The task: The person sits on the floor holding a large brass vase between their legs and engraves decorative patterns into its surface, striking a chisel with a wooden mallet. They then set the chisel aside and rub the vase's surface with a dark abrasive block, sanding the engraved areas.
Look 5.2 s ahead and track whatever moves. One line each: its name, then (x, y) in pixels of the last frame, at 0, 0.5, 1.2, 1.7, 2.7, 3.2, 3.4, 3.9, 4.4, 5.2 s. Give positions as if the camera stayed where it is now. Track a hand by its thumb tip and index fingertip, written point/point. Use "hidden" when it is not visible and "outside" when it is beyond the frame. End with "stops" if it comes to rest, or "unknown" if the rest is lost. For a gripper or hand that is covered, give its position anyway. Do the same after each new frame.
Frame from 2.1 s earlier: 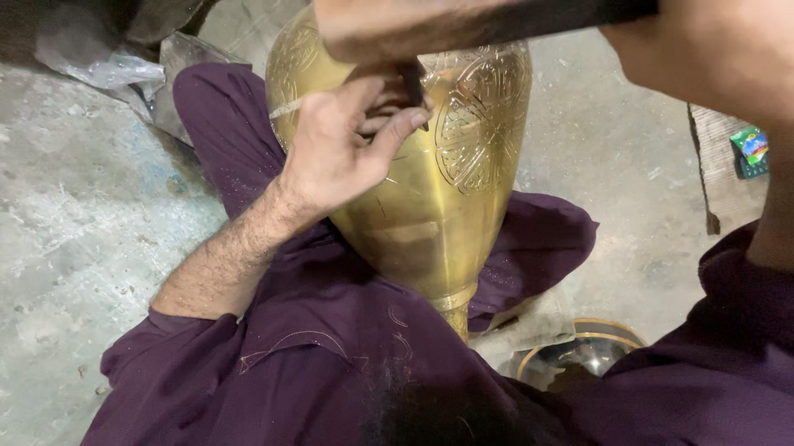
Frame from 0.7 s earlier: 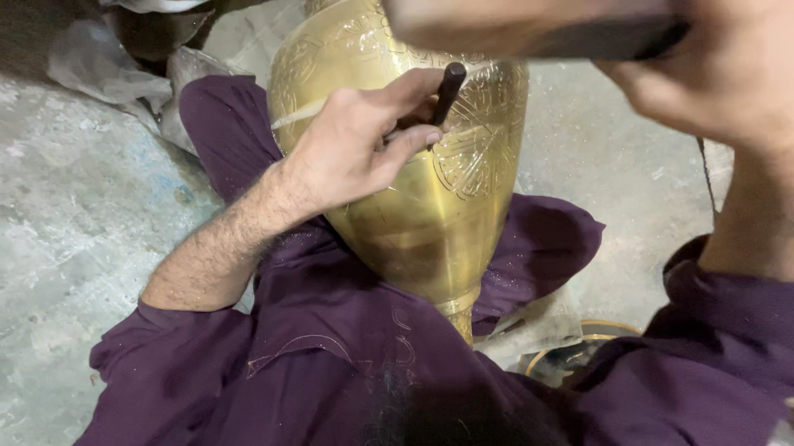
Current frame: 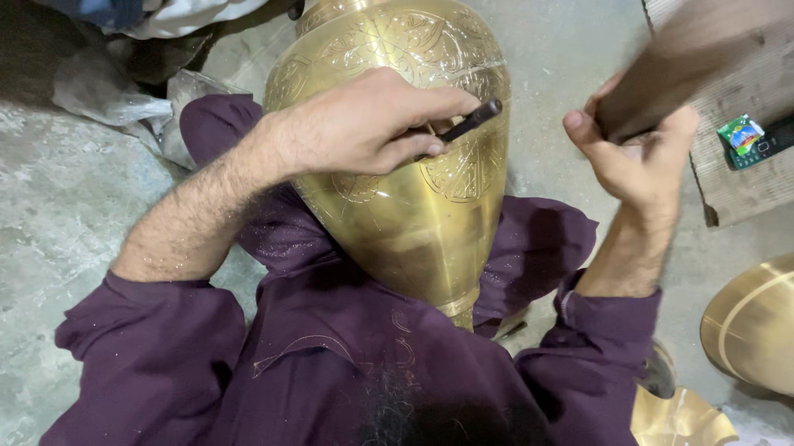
dark metal chisel: (464, 125) (461, 121) (474, 143) (471, 159) hidden hidden hidden (378, 154) (373, 163) (385, 158)
flat wooden mallet: (682, 68) (631, 77) (685, 148) (544, 175) (441, 150) (352, 149) (340, 140) (312, 118) (398, 72) (373, 160)
left hand: (442, 154)/(479, 113) (444, 152)/(475, 109) (443, 165)/(489, 138) (438, 178)/(486, 162) (398, 182)/(371, 157) (399, 176)/(378, 153) (399, 183)/(382, 157) (398, 170)/(383, 153) (397, 164)/(371, 149) (397, 178)/(381, 158)
right hand: (571, 120)/(598, 103) (571, 128)/(608, 113) (558, 163)/(583, 156) (534, 186)/(566, 173) (565, 127)/(568, 97) (483, 106)/(459, 73) unknown

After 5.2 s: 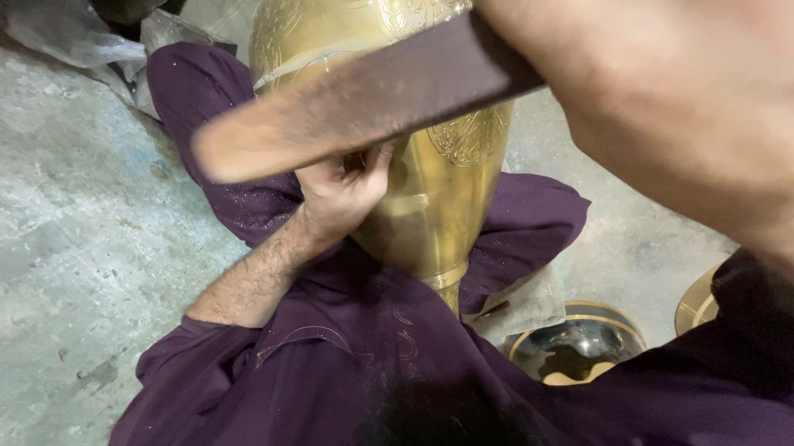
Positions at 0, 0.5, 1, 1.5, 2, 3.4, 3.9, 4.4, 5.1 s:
dark metal chisel: (381, 115) (390, 112) (391, 103) (410, 80) (423, 66) (437, 65) (439, 68) (442, 77) (443, 78)
flat wooden mallet: (372, 99) (356, 60) (427, 40) (452, 16) hidden outside outside (644, 4) (617, 28)
left hand: (392, 141)/(376, 116) (399, 123)/(389, 104) (401, 111)/(394, 91) (416, 103)/(408, 71) (423, 106)/(411, 74) (435, 99)/(441, 28) (434, 106)/(443, 45) (431, 112)/(448, 47) (429, 116)/(449, 51)
right hand: (540, 14)/(497, 7) (504, 37)/outside (563, 16)/(584, 5) (568, 5)/outside unknown

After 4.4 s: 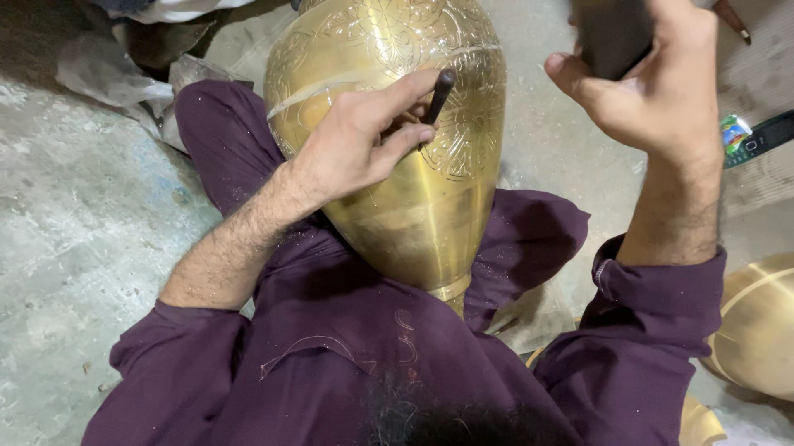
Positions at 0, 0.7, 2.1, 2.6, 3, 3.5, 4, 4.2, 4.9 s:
dark metal chisel: (437, 102) (436, 103) (439, 108) (435, 111) (395, 87) (466, 256) (408, 262) (405, 284) (411, 316)
flat wooden mallet: (614, 31) (594, 53) (607, 46) (612, 49) (555, 66) (462, 269) stops
left hand: (428, 133)/(440, 75) (426, 137)/(441, 79) (426, 140)/(441, 89) (425, 145)/(438, 91) (400, 116)/(407, 70) (432, 255)/(460, 238) (400, 252)/(409, 225) (399, 275)/(410, 256) (400, 307)/(414, 295)
right hand: (564, 66)/(588, 32) (574, 72)/(602, 49) (561, 93)/(590, 53) (563, 85)/(593, 66) (555, 118)/(585, 85) (484, 281)/(512, 257) (410, 279)/(426, 250) (404, 290)/(420, 272) (404, 320)/(426, 310)

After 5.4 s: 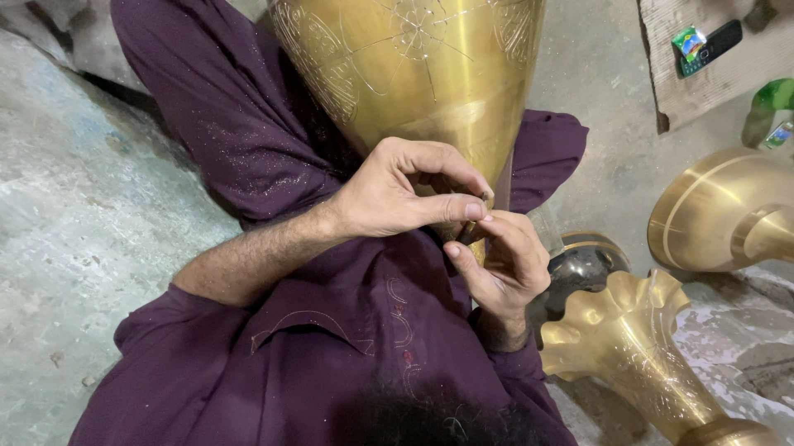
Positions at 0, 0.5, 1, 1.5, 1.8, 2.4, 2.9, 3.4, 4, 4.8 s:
dark metal chisel: (471, 223) (470, 221) (525, 223) (503, 258) (504, 258) (438, 152) (450, 185) (443, 215) (452, 226) (454, 224)
left hand: (470, 210)/(480, 195) (467, 209)/(477, 193) (416, 158)/(417, 141) (397, 148)/(396, 137) (403, 150)/(408, 136) (435, 135)/(441, 113) (446, 170)/(459, 150) (459, 199)/(471, 180) (467, 210)/(480, 195) (468, 205)/(473, 190)
right hand: (448, 247)/(486, 217) (447, 245)/(484, 215) (517, 224)/(545, 202) (498, 235)/(513, 235) (504, 232)/(531, 228) (441, 177)/(460, 169) (434, 197)/(461, 185) (428, 230)/(455, 201) (433, 248)/(461, 219) (437, 239)/(461, 214)

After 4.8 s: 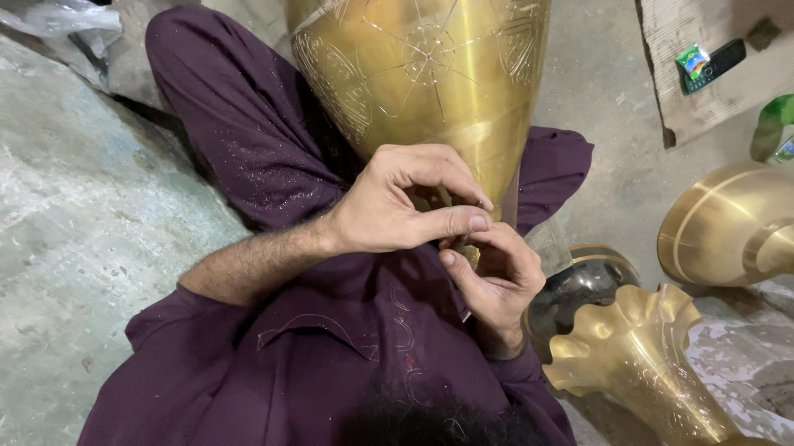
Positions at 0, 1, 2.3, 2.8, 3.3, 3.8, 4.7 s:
large engraved brass vase: (424, 72) (424, 72) (424, 72) (424, 72) (424, 72) (424, 72) (445, 74)
dark metal chisel: (462, 239) (451, 230) hidden (600, 237) (448, 123) (402, 22) outside
flat wooden mallet: (511, 204) (511, 204) (511, 204) (511, 204) (511, 204) (508, 191) (567, 160)
left hand: (475, 221)/(480, 206) (465, 209)/(471, 191) (484, 225)/(497, 201) (498, 217)/(517, 194) (440, 141)/(457, 100) (407, 40)/(403, 4) (415, 0)/outside
right hand: (446, 253)/(469, 229) (444, 241)/(467, 219) (491, 218)/(513, 211) (587, 215)/(596, 210) (544, 160)/(555, 155) (502, 168)/(519, 159) (501, 194)/(534, 164)

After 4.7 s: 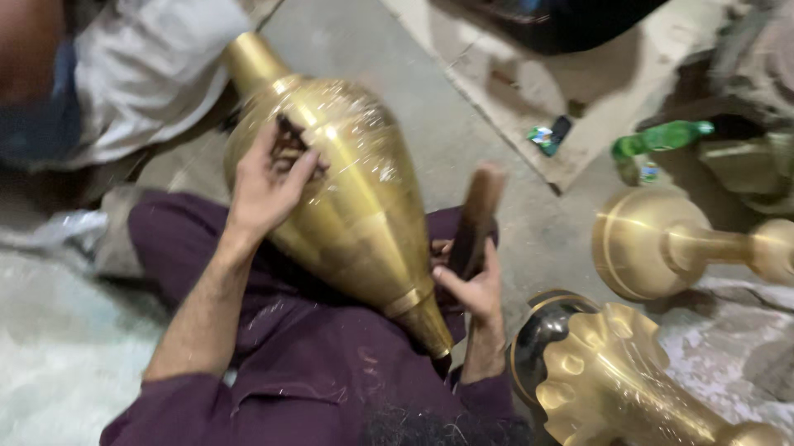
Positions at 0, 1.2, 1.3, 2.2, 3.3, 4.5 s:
large engraved brass vase: (337, 192) (345, 232) stops
dark metal chisel: (298, 140) (349, 200) (352, 203) (358, 206) (376, 217) (386, 241)
flat wooden mallet: (474, 225) (494, 185) (511, 186) (457, 197) (445, 217) (493, 269)
left hand: (313, 154)/(305, 125) (354, 213)/(339, 188) (354, 214)/(343, 199) (356, 219)/(351, 208) (367, 233)/(381, 204) (357, 248)/(391, 232)
right hand: (433, 266)/(448, 236) (497, 223)/(512, 194) (508, 220)/(513, 202) (501, 229)/(514, 200) (476, 258)/(489, 228) (448, 290)/(475, 268)

